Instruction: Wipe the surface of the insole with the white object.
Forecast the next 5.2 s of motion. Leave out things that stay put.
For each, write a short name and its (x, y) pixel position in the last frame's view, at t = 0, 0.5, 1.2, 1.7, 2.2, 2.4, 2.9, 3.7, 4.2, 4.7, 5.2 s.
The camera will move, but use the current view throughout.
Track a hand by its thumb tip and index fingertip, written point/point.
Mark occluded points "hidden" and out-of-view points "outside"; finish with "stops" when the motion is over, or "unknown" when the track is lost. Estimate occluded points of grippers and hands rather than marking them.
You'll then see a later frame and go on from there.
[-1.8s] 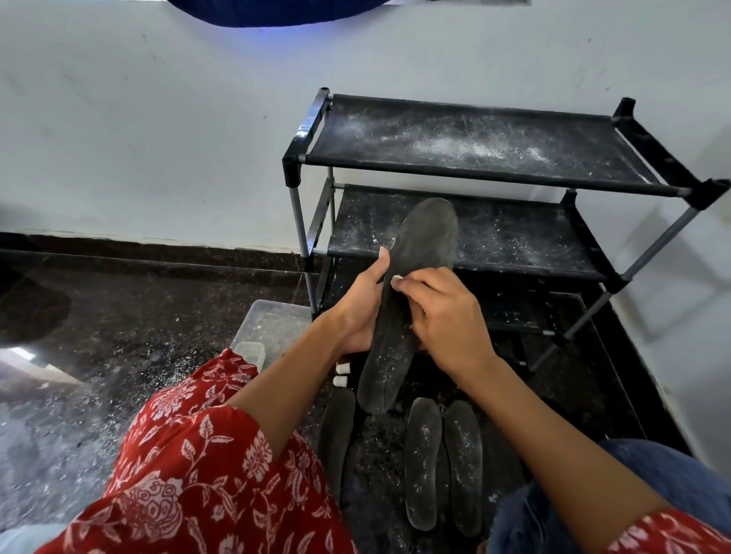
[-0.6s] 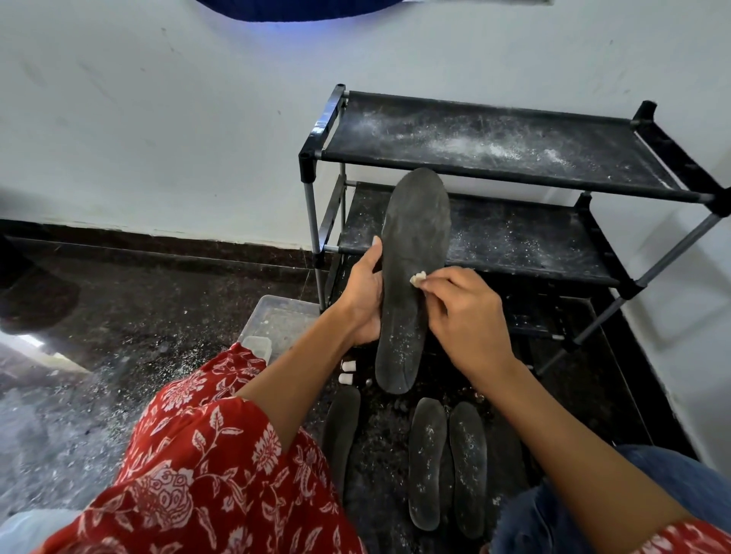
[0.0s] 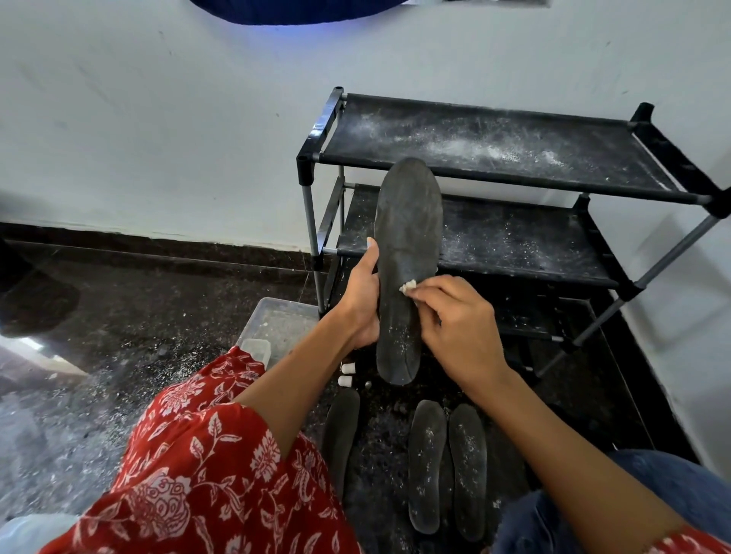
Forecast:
dark grey insole with rounded toe: (404, 270) (399, 258) (394, 255) (398, 258) (407, 263) (412, 266) (410, 267) (411, 259) (408, 236) (405, 238) (394, 237)
small crumpled white wipe: (408, 287) (395, 316) (401, 315) (395, 309) (384, 314) (390, 297) (384, 311) (399, 297) (382, 322) (380, 318) (386, 331)
right hand: (420, 297)/(411, 290) (406, 329)/(394, 321) (407, 329)/(397, 322) (403, 322)/(394, 315) (398, 324)/(383, 318) (402, 312)/(389, 301) (398, 326)/(384, 320) (409, 307)/(402, 300) (394, 336)/(381, 332) (392, 336)/(379, 330) (399, 346)/(387, 342)

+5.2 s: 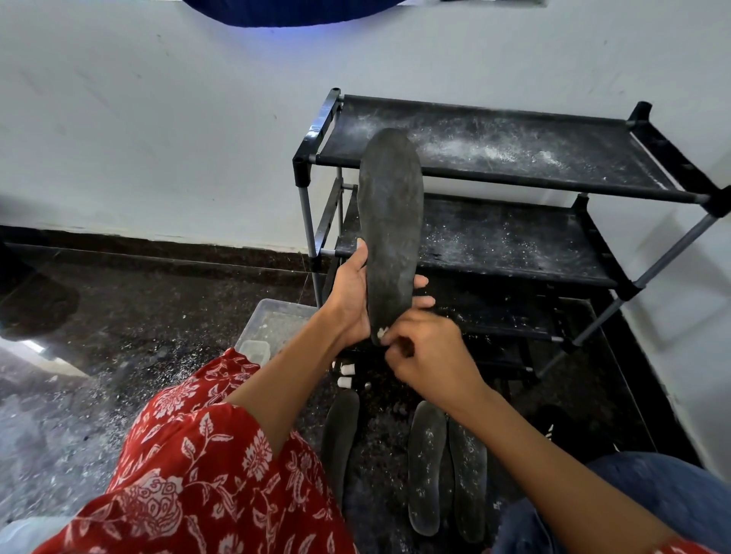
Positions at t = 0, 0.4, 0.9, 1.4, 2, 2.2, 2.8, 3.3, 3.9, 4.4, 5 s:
dark grey insole with rounded toe: (391, 238) (388, 237) (395, 235) (396, 234) (389, 233) (390, 235) (397, 241) (393, 250) (426, 276) (416, 270) (393, 252)
small crumpled white wipe: (383, 332) (384, 334) (377, 353) (381, 347) (393, 314) (376, 340) (400, 293) (394, 327) (451, 247) (419, 280) (374, 375)
left hand: (366, 241)/(417, 268) (363, 240)/(413, 266) (368, 240)/(420, 266) (367, 242)/(420, 268) (363, 239)/(417, 267) (365, 241)/(419, 268) (372, 242)/(422, 268) (366, 250)/(420, 279) (403, 264)/(447, 314) (394, 262)/(442, 293) (366, 249)/(420, 276)
right hand: (396, 347)/(383, 344) (395, 349)/(383, 345) (392, 361)/(382, 362) (396, 353)/(385, 355) (404, 328)/(396, 326) (388, 354)/(377, 350) (408, 309)/(399, 302) (402, 338)/(393, 335) (459, 258)/(453, 246) (423, 298)/(413, 284) (389, 375)/(377, 379)

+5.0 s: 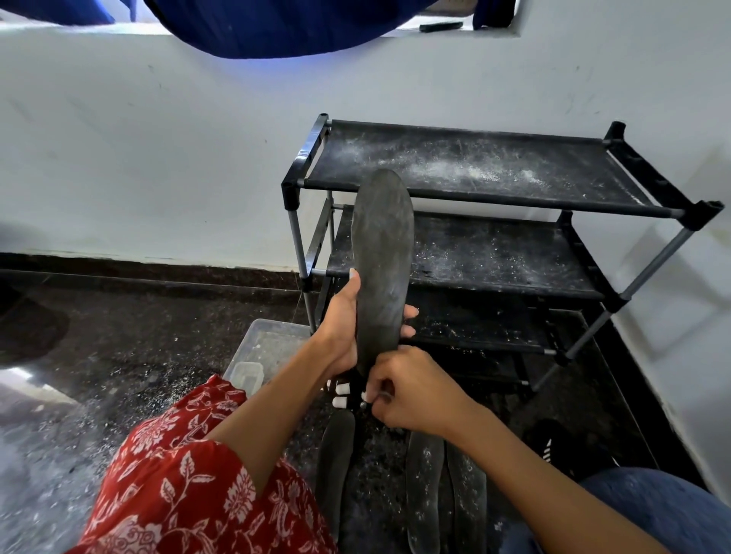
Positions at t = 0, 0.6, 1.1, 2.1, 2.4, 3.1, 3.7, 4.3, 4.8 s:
dark grey insole with rounded toe: (382, 272) (380, 269) (373, 265) (377, 267) (374, 266) (374, 272) (389, 283) (390, 298) (388, 381)
small crumpled white wipe: (365, 396) (365, 367) (374, 360) (362, 362) (362, 366) (363, 375) (404, 313) (372, 385) (390, 436)
left hand: (354, 270)/(408, 295) (353, 269)/(406, 294) (349, 266)/(405, 291) (351, 267)/(404, 291) (347, 267)/(400, 292) (349, 272)/(401, 296) (363, 279)/(413, 305) (364, 299)/(415, 336) (370, 375)/(399, 407)
right hand: (380, 396)/(368, 401) (379, 375)/(362, 375) (380, 376)/(371, 370) (373, 375)/(360, 373) (394, 360)/(391, 363) (379, 378)/(363, 381) (415, 318)/(406, 317) (381, 390)/(370, 387) (398, 441)/(384, 429)

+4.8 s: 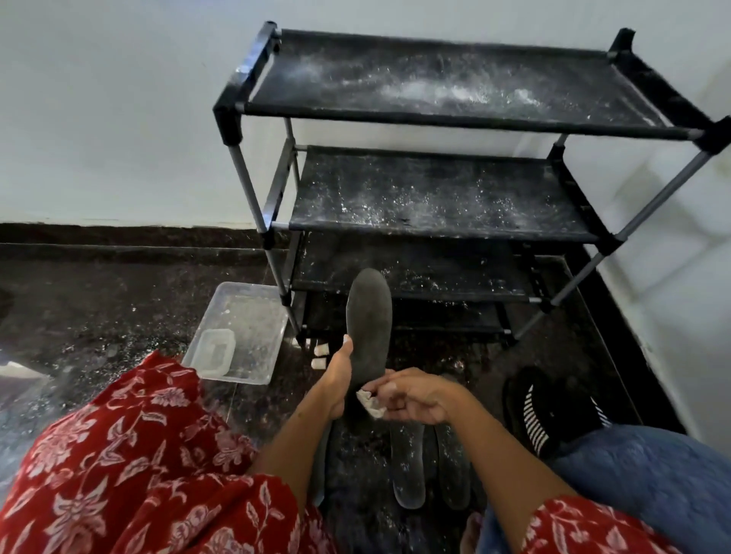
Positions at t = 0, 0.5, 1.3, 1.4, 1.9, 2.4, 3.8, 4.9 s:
dark grey insole with rounded toe: (368, 340) (369, 425) (358, 417) (357, 418) (357, 420) (355, 428) stops
dusty grey insole with blunt toe: (408, 451) (408, 451) (408, 451) (408, 451) (408, 451) (408, 451) (409, 362) (413, 328)
small crumpled white wipe: (370, 402) (365, 467) (352, 476) (352, 478) (358, 476) (413, 442) (420, 393) (434, 351)
left hand: (346, 337)/(380, 368) (350, 443)/(347, 448) (339, 471)/(339, 465) (338, 471)/(339, 465) (335, 470)/(332, 465) (383, 445)/(380, 440) (391, 367)/(396, 371) (375, 218)/(444, 259)
right hand: (378, 406)/(363, 394) (370, 469)/(364, 469) (349, 477)/(349, 464) (351, 476)/(349, 466) (358, 473)/(360, 462) (415, 445)/(420, 441) (421, 390)/(423, 380) (438, 354)/(427, 333)

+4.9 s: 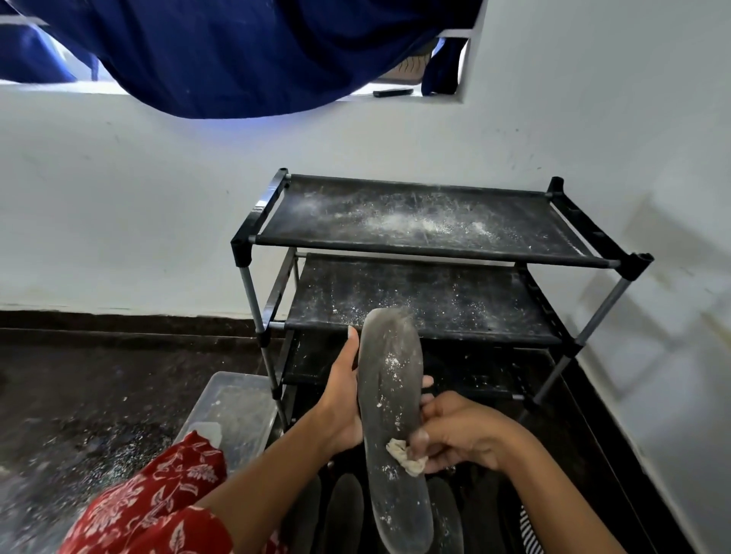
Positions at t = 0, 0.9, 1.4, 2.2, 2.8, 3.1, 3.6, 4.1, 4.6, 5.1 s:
dusty grey insole with blunt toe: (393, 428) (395, 453) (387, 454) (388, 463) (385, 468) (382, 468) (394, 476) (394, 482) (394, 482) (385, 478)
small crumpled white wipe: (405, 456) (418, 349) (411, 355) (425, 348) (385, 367) (397, 365) (413, 357) (394, 363) (397, 366) (357, 415)
left hand: (355, 329)/(416, 365) (381, 354)/(440, 403) (374, 353)/(429, 402) (384, 362)/(433, 415) (388, 365)/(424, 393) (390, 387)/(410, 382) (404, 409)/(428, 372) (399, 411)/(426, 379) (395, 387)/(420, 375) (375, 367)/(396, 377)
right hand: (409, 460)/(399, 438) (425, 358)/(414, 347) (417, 365)/(407, 355) (430, 360)/(422, 343) (394, 377)/(387, 366) (404, 370)/(395, 362) (420, 363)/(413, 353) (400, 370)/(392, 363) (399, 377)/(391, 361) (368, 418)/(354, 415)

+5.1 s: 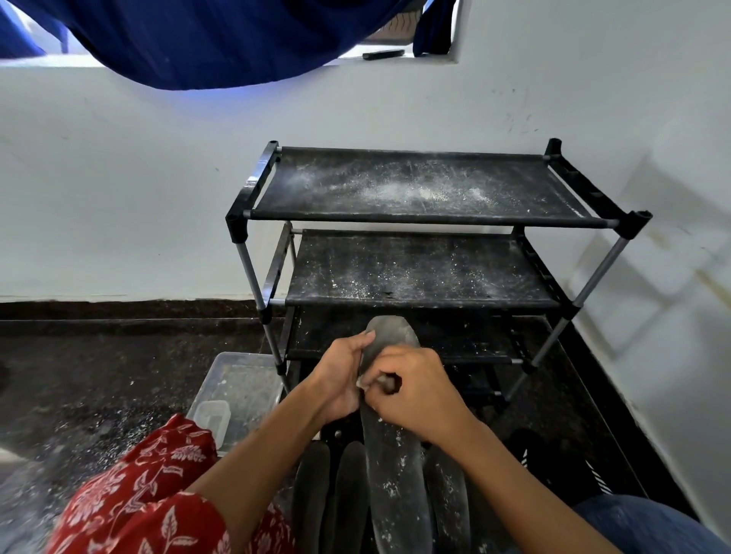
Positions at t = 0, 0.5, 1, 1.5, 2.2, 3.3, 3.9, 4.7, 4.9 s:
dusty grey insole with blunt toe: (393, 440) (391, 436) (381, 436) (376, 429) (374, 409) (371, 410) (372, 416) (390, 350) (386, 350)
small crumpled white wipe: (363, 382) (367, 369) (404, 357) (391, 359) (386, 334) (358, 390) (351, 385) (361, 364) (356, 391)
left hand: (378, 336)/(399, 344) (376, 336)/(401, 342) (370, 334)/(392, 333) (363, 322)/(387, 331) (377, 330)/(398, 346) (364, 317)/(398, 347) (361, 313)/(406, 350) (371, 318)/(405, 343) (363, 317)/(399, 340)
right hand: (374, 384)/(360, 382) (377, 377)/(363, 376) (414, 360)/(409, 364) (398, 366)/(392, 366) (394, 346)/(383, 333) (370, 392)/(354, 388) (366, 389)/(349, 387) (373, 380)/(356, 375) (370, 394)/(354, 394)

